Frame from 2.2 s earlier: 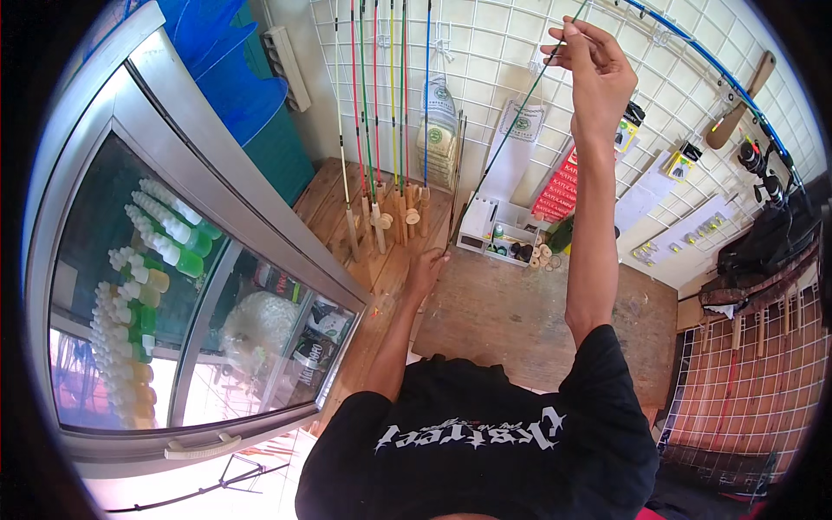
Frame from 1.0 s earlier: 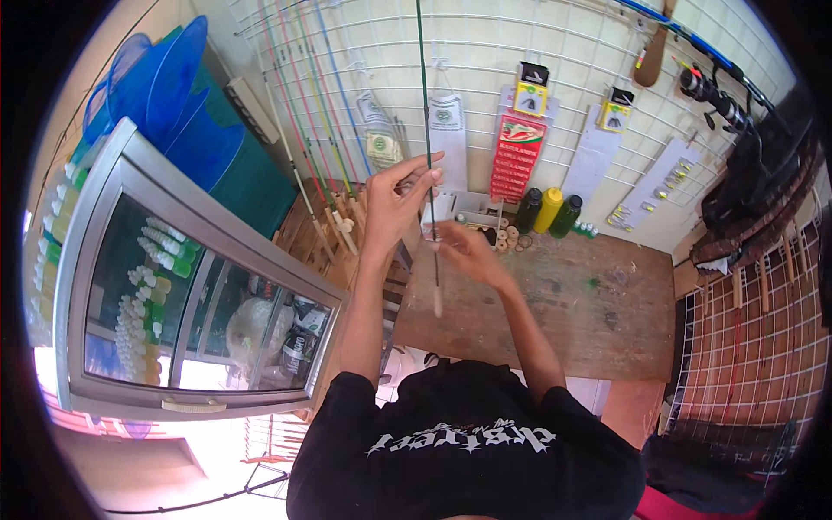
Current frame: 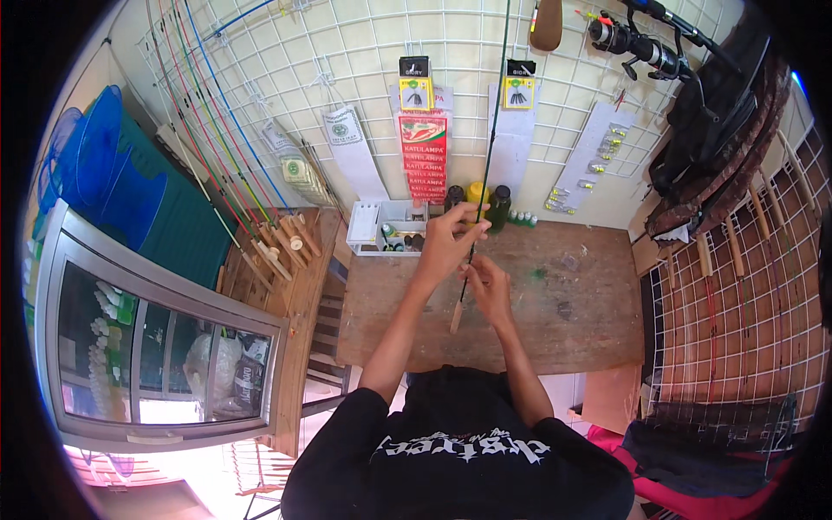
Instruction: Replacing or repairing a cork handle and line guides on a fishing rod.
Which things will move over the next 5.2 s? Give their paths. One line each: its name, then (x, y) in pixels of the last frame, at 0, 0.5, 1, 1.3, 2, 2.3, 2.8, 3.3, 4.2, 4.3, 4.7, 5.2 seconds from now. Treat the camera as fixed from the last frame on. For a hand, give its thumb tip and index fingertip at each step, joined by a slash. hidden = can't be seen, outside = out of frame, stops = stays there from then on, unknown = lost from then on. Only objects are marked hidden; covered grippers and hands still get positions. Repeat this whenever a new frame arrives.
green fishing rod with wooden handle: (491, 140) (494, 128) (486, 118) (482, 146) stops
small wooden line spool: hidden hidden hidden hidden (434, 252) (433, 254) (432, 256) (452, 274) (468, 283) (469, 283) (471, 285) (474, 293)
left hand: (484, 227)/(484, 206) (488, 223)/(487, 208) (483, 223)/(472, 205) (436, 225)/(439, 214) (436, 266)/(438, 256) (430, 271)/(437, 253) (437, 266)/(428, 251) (458, 290)/(443, 268) (460, 296)/(455, 269) (463, 297)/(463, 269) (469, 299)/(466, 269) (468, 305)/(467, 275)
right hand: (469, 270)/(465, 257) (475, 268)/(475, 258) (469, 274)/(473, 259) (473, 286)/(482, 259) (474, 307)/(473, 292) (476, 305)/(474, 292) (479, 300)/(479, 290) (471, 285)/(474, 272) (483, 292)/(489, 280) (483, 292)/(490, 280) (490, 292)/(492, 281) (492, 299)/(495, 288)

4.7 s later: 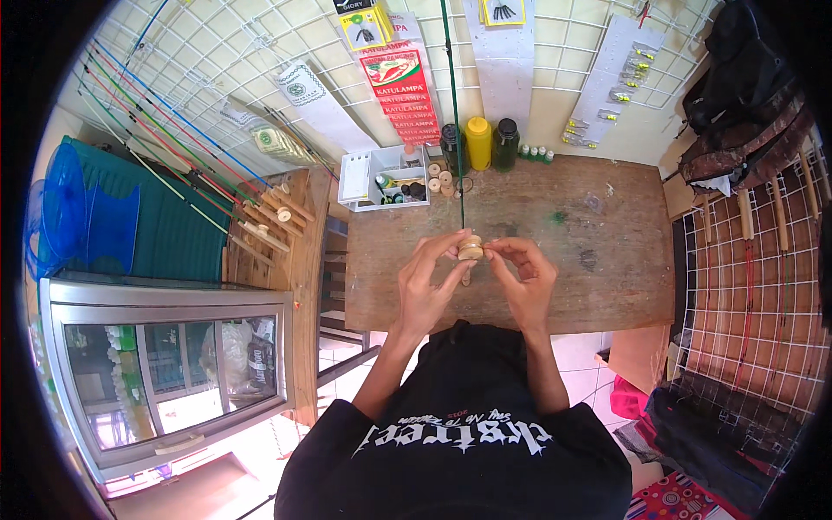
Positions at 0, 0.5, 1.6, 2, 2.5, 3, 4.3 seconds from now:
small wooden line spool: (469, 248) (474, 258) (478, 273) (472, 282) (472, 269) (474, 272) (464, 261)
left hand: (469, 265)/(461, 232) (469, 270)/(463, 237) (474, 283)/(474, 256) (459, 292)/(458, 267) (471, 282)/(472, 254) (475, 287)/(475, 259) (463, 269)/(455, 250)
right hand: (494, 255)/(496, 242) (496, 264)/(499, 251) (499, 275)/(503, 262) (491, 277)/(489, 284) (493, 259)/(490, 265) (549, 237)/(540, 242) (519, 245)/(516, 245)

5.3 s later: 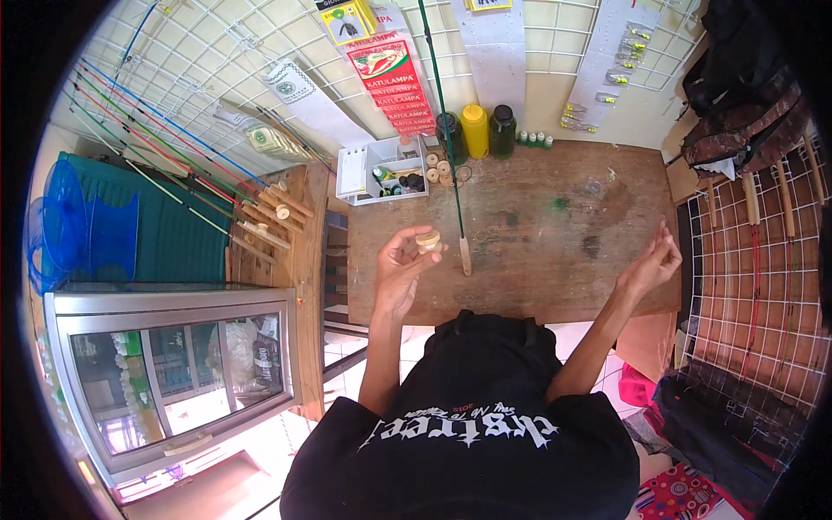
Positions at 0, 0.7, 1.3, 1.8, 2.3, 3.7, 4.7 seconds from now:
small wooden line spool: (428, 242) (448, 254) (468, 252) (470, 253) (459, 257) (433, 236) hidden
left hand: (441, 257)/(429, 231) (462, 284)/(459, 232) (455, 272)/(465, 238) (467, 270)/(466, 239) (455, 270)/(452, 242) (432, 247)/(424, 223) (454, 238)/(453, 225)
right hand: (668, 238)/(666, 238) (466, 266)/(455, 237) (457, 269)/(462, 247) (464, 267)/(474, 244) (505, 242)/(501, 236) (573, 204)/(586, 177) (544, 204)/(536, 206)

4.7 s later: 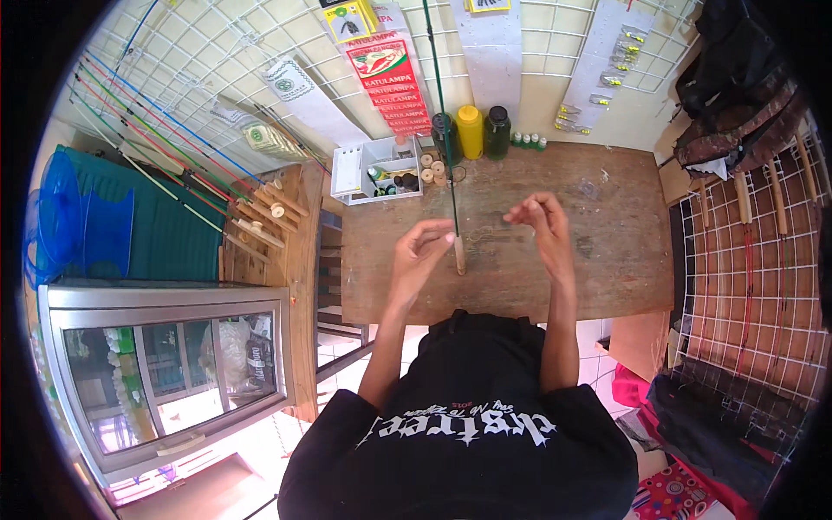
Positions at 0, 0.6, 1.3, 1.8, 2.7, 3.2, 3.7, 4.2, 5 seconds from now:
left hand: (448, 239)/(447, 226) (492, 282)/(493, 267) (494, 284)/(497, 291) (424, 273)/(434, 286) (403, 311)/(415, 313) (398, 286)/(405, 271) (434, 209)/(433, 196) (438, 191)/(436, 167) (429, 192)/(432, 183)
right hand: (537, 205)/(529, 207) (526, 215)/(526, 222) (507, 239)/(508, 237) (463, 287)/(470, 287) (403, 323)/(398, 304) (543, 266)/(532, 269) (611, 309)/(634, 312) (497, 306)/(515, 282) (569, 293)/(585, 278)

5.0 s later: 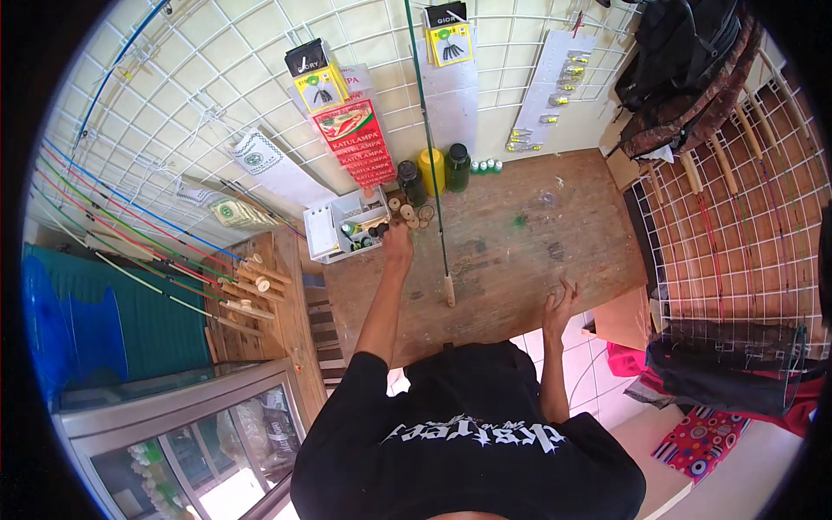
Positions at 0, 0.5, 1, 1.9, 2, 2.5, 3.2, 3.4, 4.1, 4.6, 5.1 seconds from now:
small wooden line spool: (397, 222) (411, 268) (453, 284) (464, 283) (464, 284) (464, 285) (448, 281) (452, 279) (416, 287) (355, 309) (301, 333)
left hand: (402, 233)/(402, 223) (416, 280)/(403, 261) (456, 300)/(442, 280) (463, 298)/(452, 274) (463, 299)/(455, 275) (467, 297)/(458, 276) (451, 289)/(439, 271) (455, 288)/(442, 269) (418, 295)/(408, 277) (356, 314)/(347, 301) (301, 338)/(294, 328)
right hand: (552, 295)/(564, 278) (502, 264)/(501, 250) (469, 289)/(464, 276) (481, 286)/(481, 275) (481, 282)/(482, 275) (502, 247)/(499, 246) (479, 238)/(476, 219) (469, 289)/(459, 285) (582, 201)/(580, 206) (668, 182)/(661, 171) (695, 185)/(691, 172)

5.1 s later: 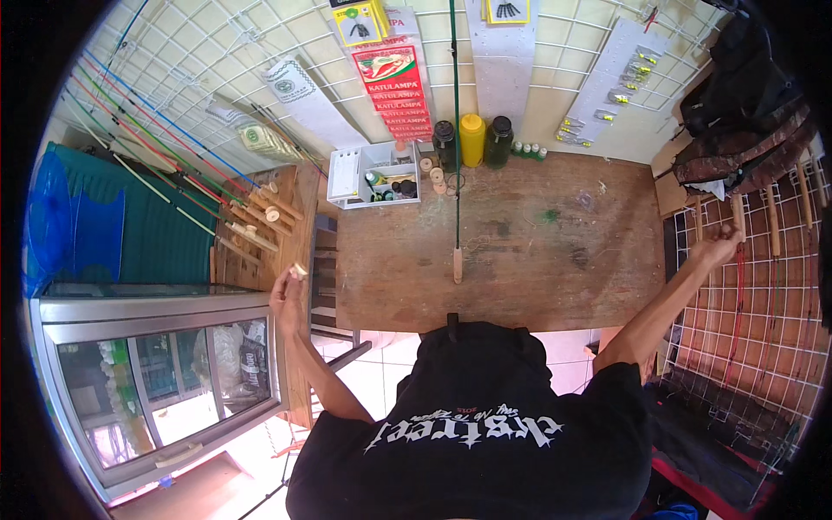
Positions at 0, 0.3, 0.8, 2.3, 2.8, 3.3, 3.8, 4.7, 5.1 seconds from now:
small wooden line spool: (298, 272) (447, 294) (451, 262) (397, 254) (464, 273) (508, 257) (505, 247) stops
left hand: (296, 276)/(292, 265) (442, 302)/(450, 281) (443, 270)/(447, 248) (398, 265)/(395, 243) (461, 279)/(465, 263) (510, 261)/(515, 248) (504, 278)/(511, 267) (471, 301)/(473, 296) (458, 299)/(455, 291)
right hand: (739, 232)/(737, 217) (519, 271)/(515, 241) (537, 280)/(530, 283) (614, 251)/(613, 257) (603, 262)/(614, 239) (521, 263)/(520, 248) (515, 261)/(517, 238) (486, 284)/(483, 263) (468, 280)/(472, 258)

